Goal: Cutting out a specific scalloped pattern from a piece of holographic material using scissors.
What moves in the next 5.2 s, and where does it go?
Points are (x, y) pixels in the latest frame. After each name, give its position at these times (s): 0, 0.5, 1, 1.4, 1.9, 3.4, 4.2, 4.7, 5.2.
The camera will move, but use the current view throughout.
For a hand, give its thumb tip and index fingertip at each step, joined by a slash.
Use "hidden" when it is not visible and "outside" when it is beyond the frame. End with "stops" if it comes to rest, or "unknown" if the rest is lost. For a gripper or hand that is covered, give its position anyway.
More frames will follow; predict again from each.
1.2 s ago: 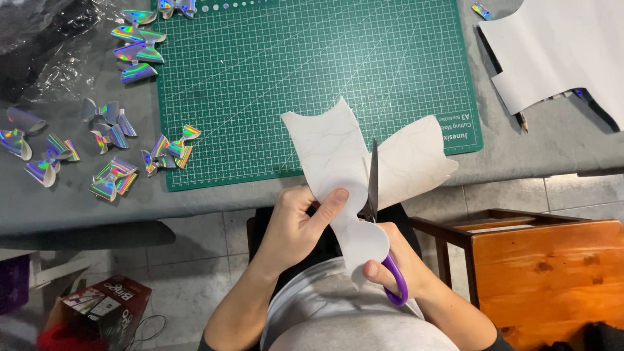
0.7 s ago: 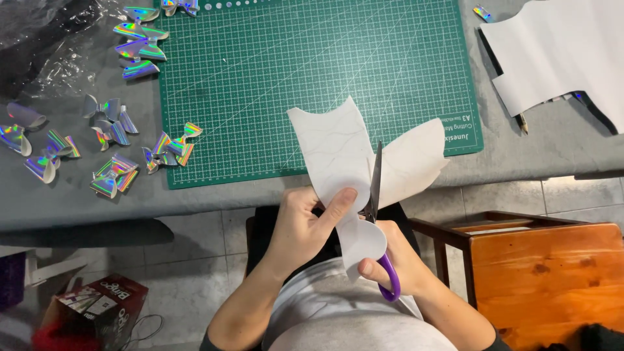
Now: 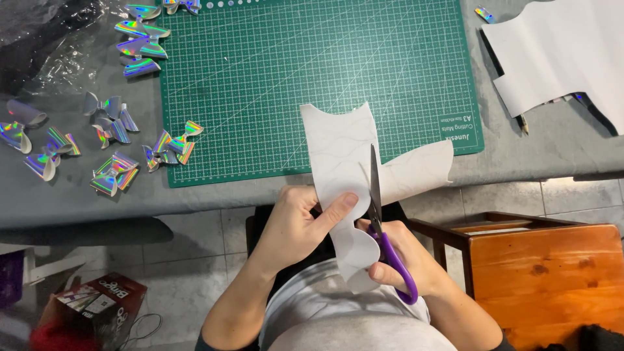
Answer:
purple-handled scissors: (377, 225) (375, 224) (376, 223) (380, 225) (377, 225) (384, 222) (387, 218) (392, 220) (396, 220)
white-backed scalloped piece of holographic material: (352, 176) (352, 176) (353, 176) (355, 176) (358, 176) (363, 181) (366, 184) (369, 189) (370, 190)
left hand: (353, 200)/(354, 209) (349, 195)/(353, 202) (352, 198)/(352, 209) (351, 200)/(350, 215) (354, 201)/(356, 206) (351, 197)/(345, 209) (353, 204)/(338, 220) (353, 207)/(335, 224) (354, 209)/(337, 226)
right hand: (372, 275)/(367, 257) (368, 273)/(356, 245) (376, 275)/(377, 256) (377, 278)/(386, 260) (381, 278)/(383, 254) (388, 277)/(394, 248) (396, 275)/(411, 243) (404, 277)/(425, 240) (405, 276)/(431, 242)

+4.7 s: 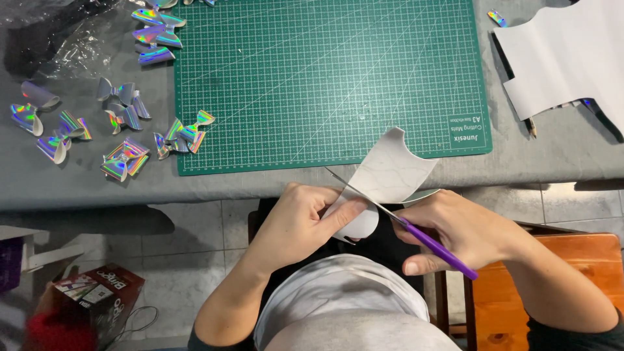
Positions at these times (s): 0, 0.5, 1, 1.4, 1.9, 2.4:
purple-handled scissors: (399, 219) (402, 220) (389, 225) (384, 228) (384, 228) (385, 219)
left hand: (362, 204)/(342, 221) (362, 206)/(344, 223) (365, 202)/(368, 214) (371, 205)/(370, 219) (373, 207)/(372, 221) (369, 201)/(370, 208)
right hand: (409, 276)/(431, 242) (410, 276)/(436, 244) (389, 275)/(378, 252) (381, 277)/(347, 227) (374, 271)/(350, 232) (375, 265)/(359, 243)

